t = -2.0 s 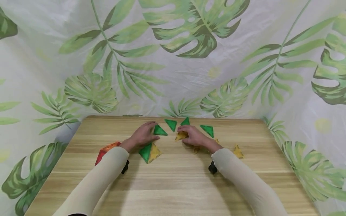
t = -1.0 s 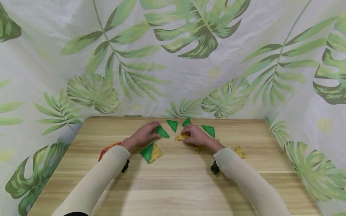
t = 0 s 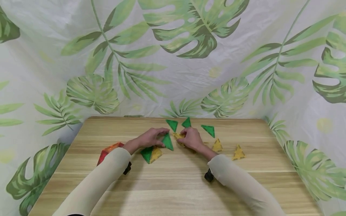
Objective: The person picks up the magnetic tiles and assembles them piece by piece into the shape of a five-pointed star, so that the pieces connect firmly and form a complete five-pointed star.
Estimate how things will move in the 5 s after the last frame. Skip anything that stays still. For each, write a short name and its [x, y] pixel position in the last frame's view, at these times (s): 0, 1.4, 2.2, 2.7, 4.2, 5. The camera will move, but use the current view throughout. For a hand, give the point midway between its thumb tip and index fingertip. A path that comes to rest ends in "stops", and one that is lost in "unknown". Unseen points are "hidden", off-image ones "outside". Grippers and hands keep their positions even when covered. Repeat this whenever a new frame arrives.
left hand: [162, 137] [162, 140] [165, 127] [168, 125] [169, 126] [174, 129]
right hand: [172, 136] [169, 142] [186, 143] [191, 145] stops

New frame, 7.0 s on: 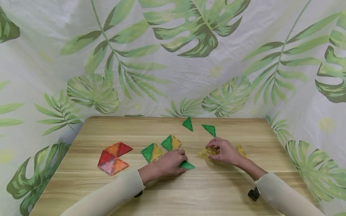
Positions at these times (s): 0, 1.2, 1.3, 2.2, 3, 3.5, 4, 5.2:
green triangular tile: [187, 166] [187, 164] [187, 164] [190, 159] [188, 149] stops
yellow triangular tile: [207, 153] [206, 160] [206, 161] [198, 160] [196, 150] stops
yellow triangular tile: hidden [218, 145] [218, 145] [218, 145] [218, 145] [218, 145] [218, 146] [220, 157]
left hand: [180, 165] [180, 166] [181, 165] [183, 159] [188, 150] [207, 149] [211, 150] [210, 152]
right hand: [200, 152] [199, 161] [199, 160] [193, 156] [203, 147] [222, 148] [229, 155] [229, 156]

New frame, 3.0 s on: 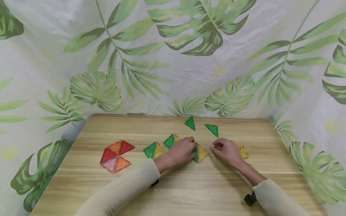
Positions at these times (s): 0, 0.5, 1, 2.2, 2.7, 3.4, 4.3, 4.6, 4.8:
yellow triangular tile: [219, 146] [219, 146] [221, 146] [222, 157] [224, 158] [223, 158] stops
yellow triangular tile: [243, 152] [243, 152] [242, 154] [243, 154] [244, 154] [244, 155] [236, 157] [233, 157] [229, 157]
left hand: [190, 149] [209, 149] [214, 150] [212, 152] [219, 160] [216, 157] [214, 154] stops
right hand: [205, 147] [225, 148] [232, 155] [232, 156] [232, 156] [233, 158] [226, 160] [224, 160] [221, 159]

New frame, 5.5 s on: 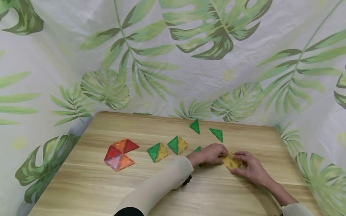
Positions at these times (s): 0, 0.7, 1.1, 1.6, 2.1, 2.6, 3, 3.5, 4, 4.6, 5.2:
green triangular tile: [195, 126] [195, 126] [196, 127] [196, 128] [197, 130] [197, 129] [197, 134] [196, 137] stops
green triangular tile: [217, 133] [217, 133] [217, 133] [217, 135] [217, 138] [214, 136] [209, 136] [205, 137] stops
left hand: [218, 158] [201, 137] [193, 127] [192, 129] [192, 130] [191, 129] [192, 134] [191, 137] [192, 138] [189, 137] [171, 135]
right hand: [225, 163] [219, 144] [215, 137] [212, 138] [211, 141] [208, 140] [203, 140] [198, 140] [197, 140] [198, 140] [189, 147]

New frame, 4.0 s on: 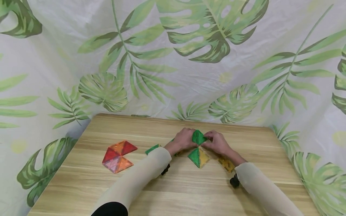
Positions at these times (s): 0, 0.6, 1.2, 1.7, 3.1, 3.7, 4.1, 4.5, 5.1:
red and orange tile assembly: [119, 156] [119, 156] [119, 156] [119, 156] [121, 157] [122, 162] [125, 170] [137, 181] [166, 188]
left hand: [191, 138] [188, 137] [170, 136] [150, 139] [124, 148] [124, 153] [124, 161] [132, 171] [154, 180]
right hand: [195, 140] [196, 139] [188, 146] [162, 169] [120, 186] [123, 189] [134, 194] [149, 197] [174, 195]

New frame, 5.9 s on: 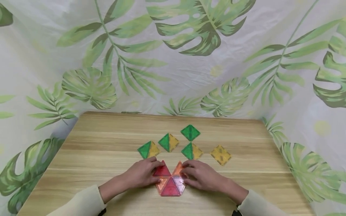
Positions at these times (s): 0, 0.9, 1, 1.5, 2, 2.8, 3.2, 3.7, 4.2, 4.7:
right hand: [176, 176] [173, 170] [173, 170] [173, 172] [173, 173] [174, 170] [173, 171] [172, 172] stops

